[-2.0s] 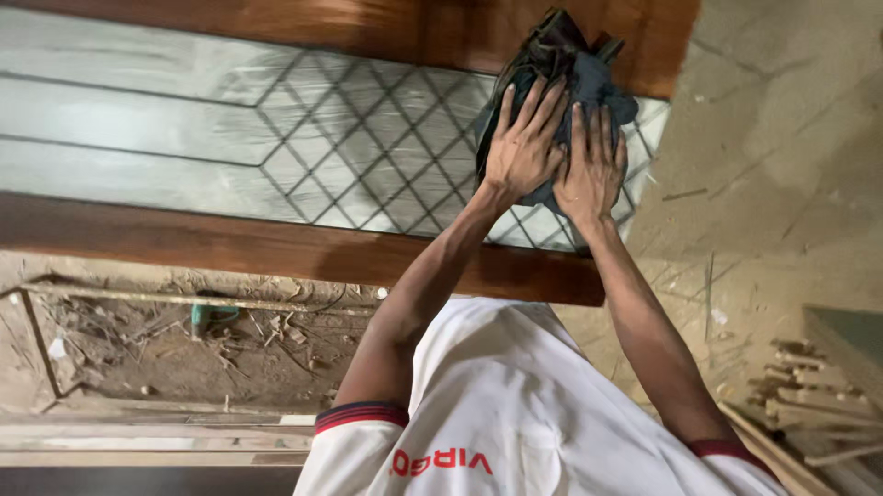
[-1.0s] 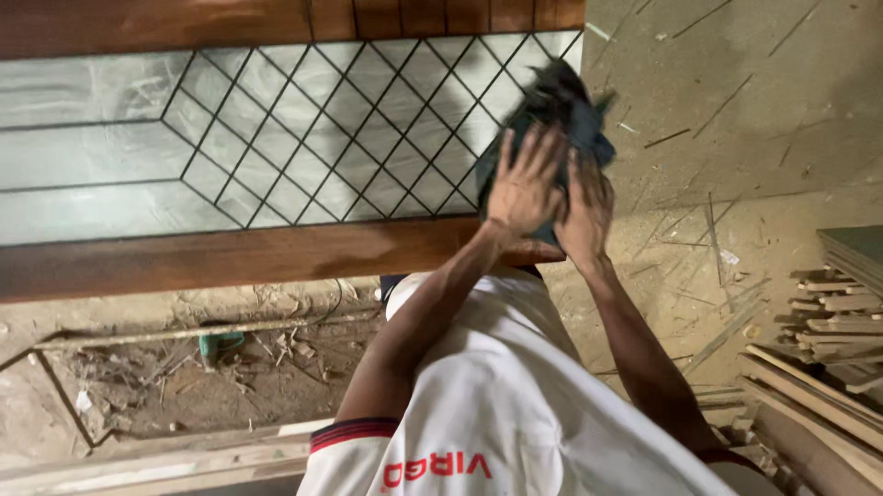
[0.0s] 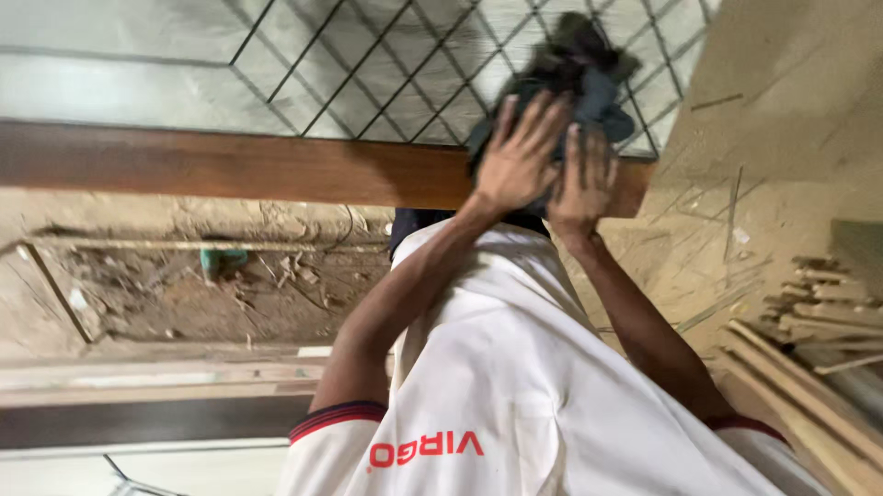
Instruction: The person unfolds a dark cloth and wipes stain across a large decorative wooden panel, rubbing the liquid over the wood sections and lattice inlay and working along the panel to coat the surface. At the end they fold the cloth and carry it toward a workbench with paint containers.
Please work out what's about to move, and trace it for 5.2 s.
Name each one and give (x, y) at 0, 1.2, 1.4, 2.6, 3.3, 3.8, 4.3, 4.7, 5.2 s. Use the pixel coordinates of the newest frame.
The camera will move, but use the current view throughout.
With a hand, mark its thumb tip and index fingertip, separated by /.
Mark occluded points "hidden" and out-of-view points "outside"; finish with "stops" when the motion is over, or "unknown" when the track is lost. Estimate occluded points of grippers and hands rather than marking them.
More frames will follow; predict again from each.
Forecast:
dark blue-grey cloth: (563, 103) (683, 90) (580, 67) (484, 34) (656, 28) (699, 124) (683, 194) (730, 181) (868, 220)
left hand: (559, 166)/(568, 106) (697, 139)/(696, 71) (646, 92)/(618, 24) (523, 61)/(493, 4) (636, 113)/(677, 36) (631, 214)/(706, 171) (659, 173)/(692, 128) (702, 174)/(696, 157) (588, 256)/(637, 252)
right hand: (552, 160)/(574, 121) (652, 143)/(675, 95) (494, 124)/(501, 76) (513, 62)/(501, 13) (751, 16)/outside (682, 100)/(662, 67) (701, 243)/(786, 191) (820, 139)/(843, 152) (769, 192)/(860, 157)

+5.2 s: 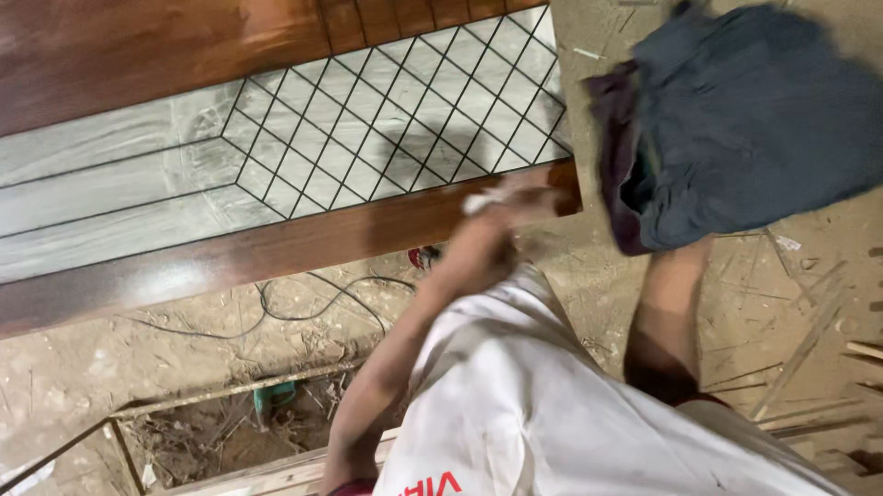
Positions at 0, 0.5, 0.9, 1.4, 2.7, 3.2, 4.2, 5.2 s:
dark blue-grey cloth: (731, 131) (505, 138) (518, 65) (409, 143) (499, 179) outside outside outside
left hand: (529, 244)/(563, 223) (321, 270)/(318, 254) (302, 251)/(290, 226) (260, 206)/(252, 181) (185, 210)/(174, 192) (132, 41)/(93, 20) (169, 71)/(122, 51) (142, 90)/(117, 74)
right hand: (643, 141)/(694, 92) (458, 179)/(488, 116) (470, 84)/(487, 29) (388, 188)/(395, 179) (492, 184)/(513, 156) (490, 6)/outside outside outside

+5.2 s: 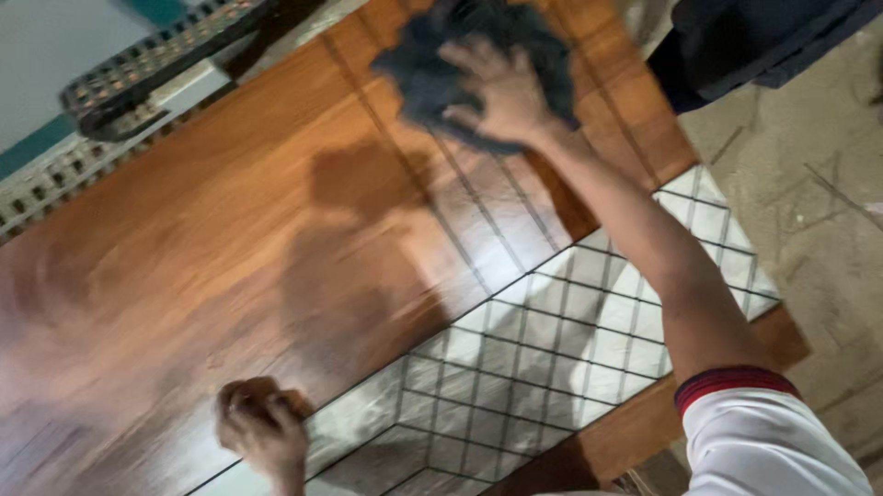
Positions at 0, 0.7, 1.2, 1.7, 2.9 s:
dark blue-grey cloth: (476, 72) (232, 310) (425, 267) (623, 152) (201, 287)
left hand: (274, 393)/(244, 387) (250, 455)/(221, 446) outside outside outside
right hand: (454, 117)/(457, 86) (210, 370)/(179, 326) (412, 314)/(383, 281) (563, 149)/(574, 103) (167, 303)/(154, 254)

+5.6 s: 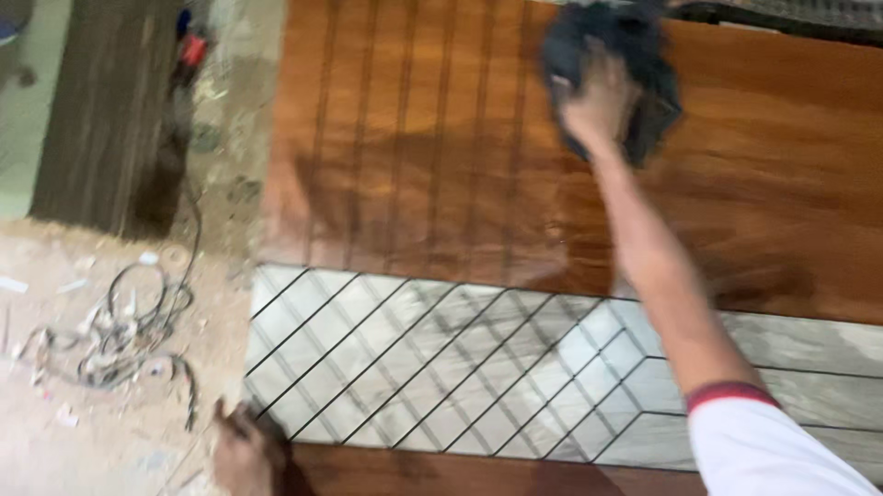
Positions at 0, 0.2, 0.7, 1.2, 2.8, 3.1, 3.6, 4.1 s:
dark blue-grey cloth: (608, 80) (389, 82) (733, 158) outside outside (749, 313) (850, 355) outside
right hand: (553, 75)/(587, 34) (332, 88)/(347, 31) (681, 177)/(708, 135) outside outside (708, 319)/(738, 288) (795, 371)/(824, 333) outside

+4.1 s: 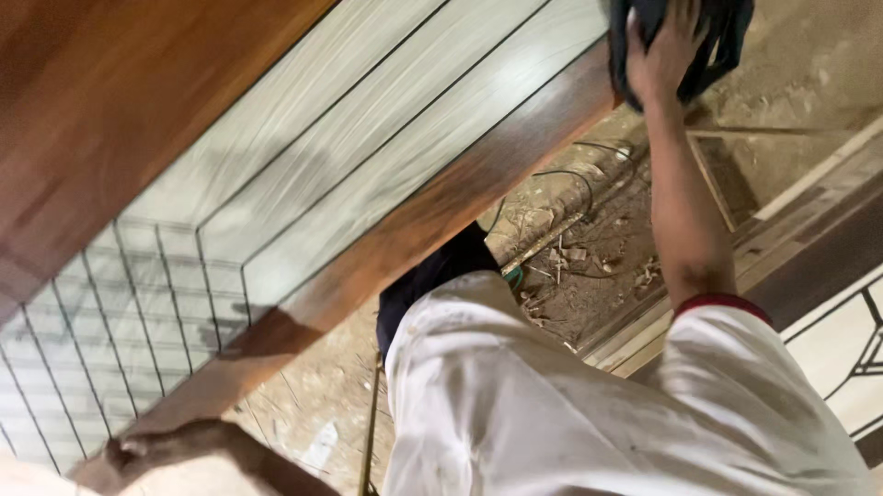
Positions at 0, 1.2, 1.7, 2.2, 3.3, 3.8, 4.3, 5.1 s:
dark blue-grey cloth: (679, 41) outside (455, 132) (412, 177) (388, 219) (246, 314) (179, 400) (265, 221)
left hand: (119, 448)/(104, 445) (204, 420)/(191, 417) unknown
right hand: (608, 24)/outside outside (419, 162)/(424, 119) (372, 201)/(374, 162) (340, 231)/(364, 193) (250, 343)/(228, 319) (222, 425)/(166, 430) (245, 236)/(238, 199)

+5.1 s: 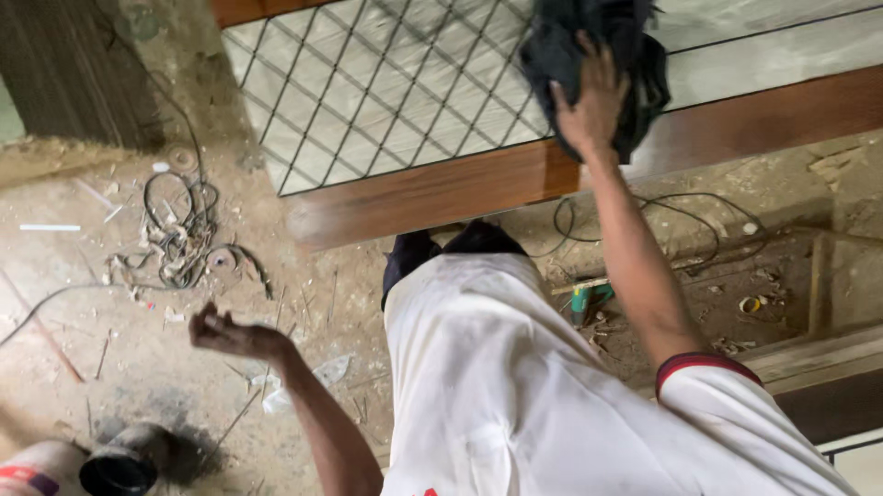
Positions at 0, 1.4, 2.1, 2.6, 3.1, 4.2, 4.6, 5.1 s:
dark blue-grey cloth: (593, 72) (700, 34) (552, 23) (637, 11) (595, 19) (732, 18) (453, 51) (399, 74)
left hand: (204, 318)/(197, 314) (283, 186)/(270, 194) (283, 189)/(272, 195) (283, 189)/(270, 197) (280, 188)/(267, 196) (286, 186)/(272, 193) (289, 186)/(274, 191) (297, 185)/(280, 188)
right hand: (555, 79)/(589, 38) (649, 26)/outside (532, 58)/(536, 8) outside (578, 21)/outside outside (454, 82)/(453, 39) (405, 113)/(391, 70)

